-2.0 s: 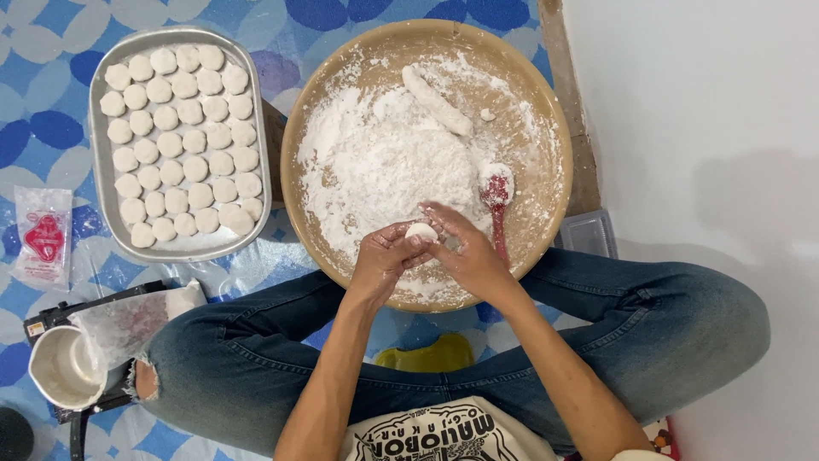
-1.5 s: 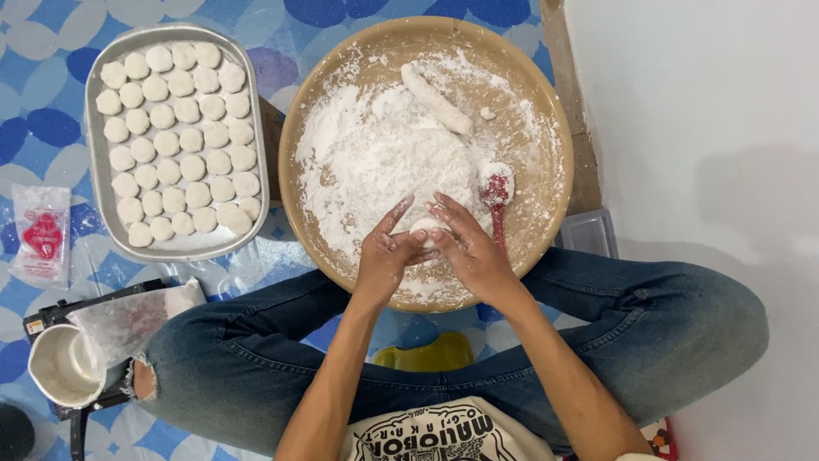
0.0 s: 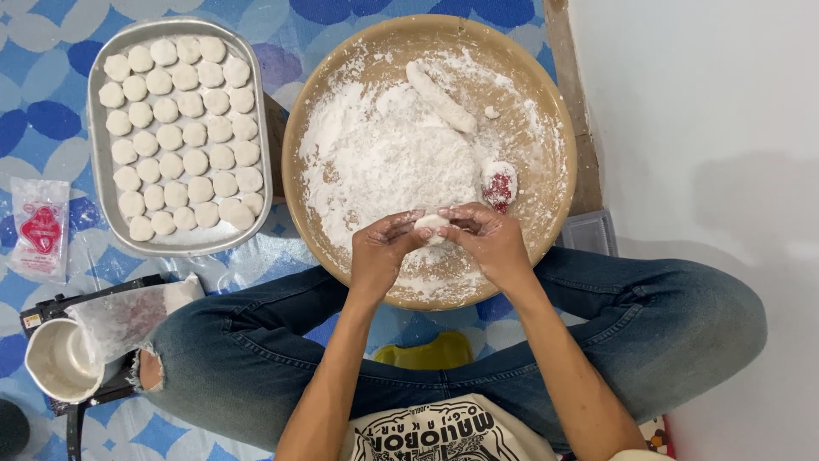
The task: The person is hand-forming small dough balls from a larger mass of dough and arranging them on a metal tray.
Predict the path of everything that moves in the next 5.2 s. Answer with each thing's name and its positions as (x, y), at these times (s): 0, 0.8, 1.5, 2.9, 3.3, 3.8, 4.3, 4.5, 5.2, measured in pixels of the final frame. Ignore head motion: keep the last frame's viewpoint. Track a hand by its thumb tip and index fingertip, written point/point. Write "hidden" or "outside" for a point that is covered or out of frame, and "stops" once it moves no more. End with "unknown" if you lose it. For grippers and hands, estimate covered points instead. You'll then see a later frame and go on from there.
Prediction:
left hand: (432, 236)/(423, 216) (427, 240)/(448, 229) (426, 221)/(433, 223) (438, 238)/(434, 210) (438, 258)/(419, 198) (424, 232)/(410, 198) (429, 242)/(412, 198) (424, 233)/(411, 205) (432, 232)/(417, 204)
right hand: (439, 233)/(444, 215) (450, 227)/(450, 220) (435, 232)/(437, 220) (423, 264)/(425, 200) (430, 243)/(425, 223) (423, 253)/(423, 212) (433, 234)/(432, 222) (434, 228)/(436, 213) (430, 218)/(432, 208)

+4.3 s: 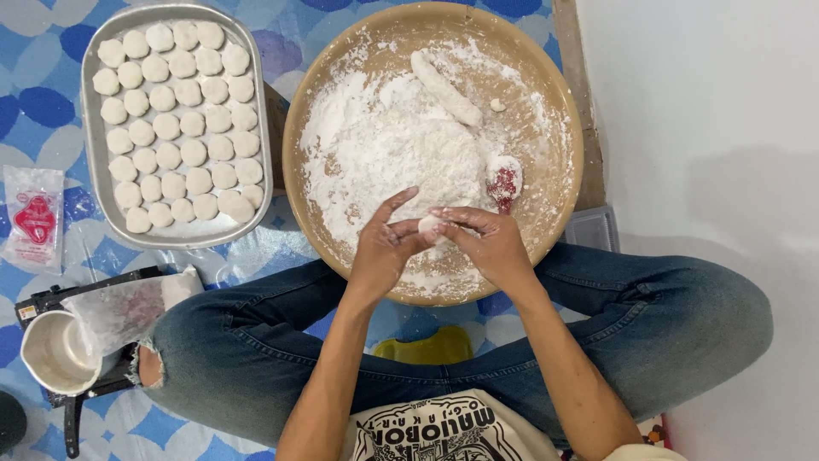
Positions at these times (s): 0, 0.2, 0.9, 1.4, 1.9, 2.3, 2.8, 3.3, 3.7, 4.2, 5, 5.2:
left hand: (432, 238)/(416, 192) (428, 228)/(414, 199) (436, 227)/(420, 198) (438, 239)/(410, 188) (420, 222)/(414, 198) (425, 229)/(417, 200) (426, 231)/(402, 187) (434, 247)/(409, 188) stops
right hand: (437, 230)/(436, 217) (439, 223)/(441, 208) (435, 213)/(436, 202) (447, 213)/(437, 195) (427, 250)/(428, 196) (432, 234)/(431, 191) (411, 272)/(412, 202) (415, 274)/(414, 224) (411, 271)/(415, 214) (413, 270)/(415, 223) (414, 266)/(421, 200) (436, 222)/(433, 203)

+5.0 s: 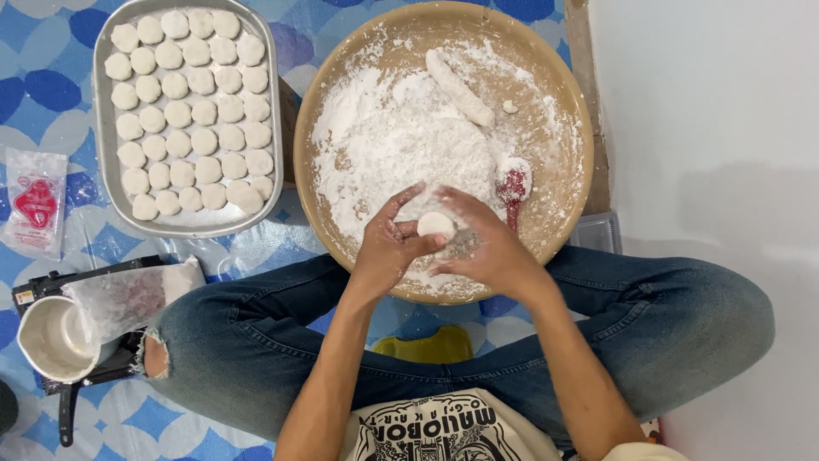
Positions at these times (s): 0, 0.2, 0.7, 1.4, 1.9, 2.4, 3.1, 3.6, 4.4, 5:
small white dough disc: (435, 228) (442, 226) (425, 199) (199, 185) (223, 209) stops
long white dough roll: (458, 90) (458, 90) (458, 90) (458, 90) (458, 90) (458, 90) (458, 90) (458, 90) (459, 86) (453, 73)
left hand: (443, 241)/(422, 188) (443, 240)/(422, 184) (416, 205)/(406, 188) (192, 192)/(187, 181) (216, 212)/(212, 202) (205, 215)/(203, 200) (211, 204)/(217, 200) (212, 196)/(219, 187) (467, 89)/(460, 99) (483, 109)/(482, 99)
right hand: (425, 263)/(434, 197) (449, 220)/(445, 201) (428, 205)/(437, 181) (208, 180)/(206, 164) (229, 202)/(230, 201) (234, 183)/(234, 182) (264, 211)/(262, 204) (453, 175)/(452, 164) (475, 126)/(484, 112) (487, 105)/(495, 95)

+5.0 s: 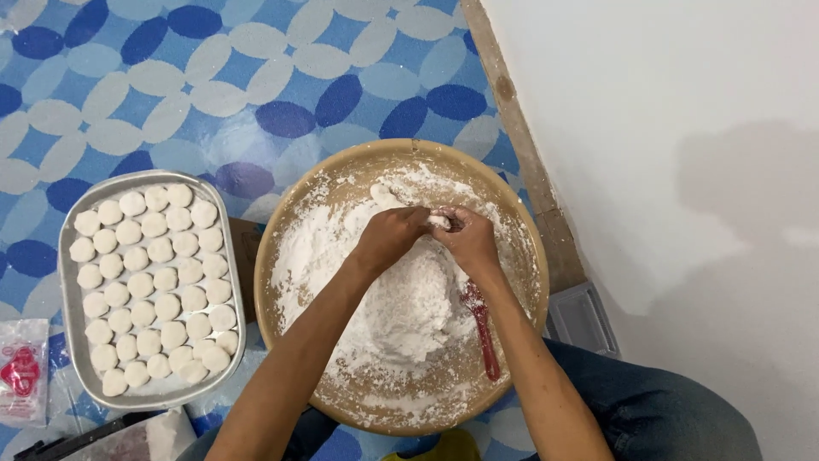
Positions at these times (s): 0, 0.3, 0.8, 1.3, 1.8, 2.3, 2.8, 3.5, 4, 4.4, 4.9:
small white dough piece: (439, 222) (462, 216) (463, 267) (440, 347) outside (375, 460) (367, 442) (403, 295) (396, 294) (391, 293) (343, 316)
long white dough roll: (393, 202) (393, 205) (396, 232) stops
tiny dough scrap: (454, 220) (454, 220) (454, 220) (454, 220) (454, 220) (454, 220) (454, 220) (454, 220) (454, 220) (449, 228) (443, 237)
left hand: (428, 228)/(427, 218) (419, 231)/(425, 217) (463, 204)/(504, 213) (390, 334)/(410, 289) (282, 394)/(379, 308) (293, 357)/(378, 295) (302, 345)/(364, 290) (398, 295)/(396, 277) (413, 319)/(423, 288) (410, 289)/(407, 273) (357, 300)/(363, 286)
right hand: (428, 231)/(436, 216) (460, 232)/(471, 216) (454, 278)/(463, 261) (453, 377)/(448, 356) outside/(345, 417) (348, 450)/(358, 383) (358, 460)/(344, 356) (423, 314)/(418, 282) (458, 266)/(455, 241) (463, 233)/(454, 222) (442, 243)/(444, 235)

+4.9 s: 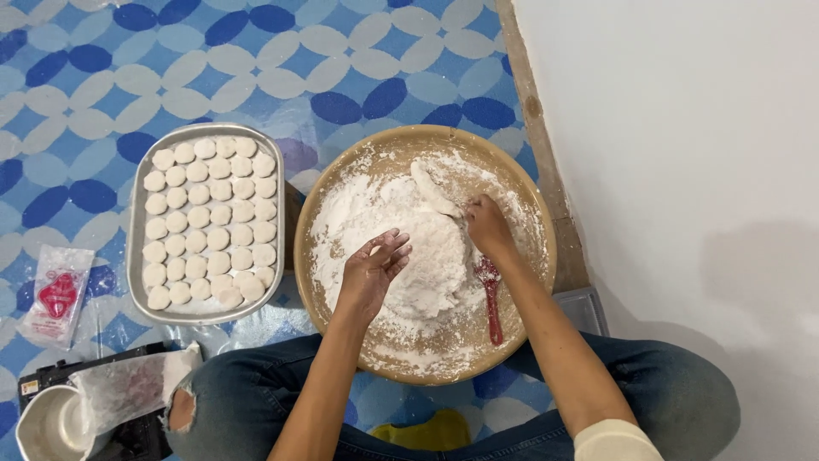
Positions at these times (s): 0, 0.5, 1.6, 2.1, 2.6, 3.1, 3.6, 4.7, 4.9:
small white dough piece: (376, 251) hidden hidden (404, 275) (415, 288) (432, 282) (436, 257) (430, 258) (438, 262)
left hand: (391, 237)/(396, 231) (384, 243)/(393, 250) (397, 271)/(394, 263) (405, 272)/(410, 263) (426, 297)/(422, 269) (432, 305)/(423, 232) (434, 265)/(429, 244) (432, 257)/(433, 246) (437, 261)/(441, 253)
right hand: (464, 217)/(467, 212) (429, 258)/(424, 240) (480, 296)/(465, 272) (469, 296)/(453, 275) (411, 325)/(417, 265) (437, 289)/(439, 264) (447, 264)/(456, 247) (441, 270)/(444, 244) (452, 267)/(456, 250)

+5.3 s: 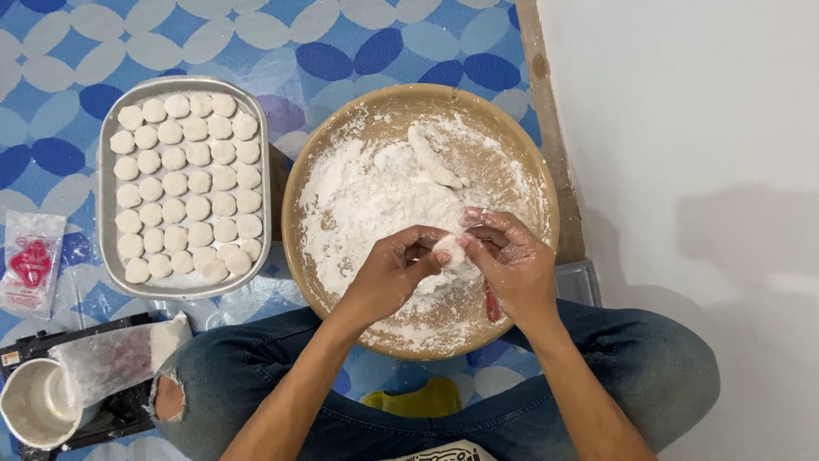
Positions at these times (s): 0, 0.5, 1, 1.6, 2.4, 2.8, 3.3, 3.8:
small white dough piece: (448, 251) (448, 237) (453, 237) (448, 247) (449, 236) (447, 239) (453, 235) (444, 246)
left hand: (448, 252)/(449, 235) (442, 247)/(441, 224) (444, 246)/(444, 228) (443, 242)/(438, 228) (445, 248)/(435, 223) (449, 246)/(444, 220) (444, 239)/(445, 226) (440, 240)/(429, 210)
right hand: (460, 244)/(471, 219) (462, 245)/(463, 234) (469, 237)/(479, 222) (458, 248)/(462, 226) (461, 242)/(468, 232) (463, 240)/(466, 232) (470, 234)/(476, 226) (461, 241)/(472, 228)

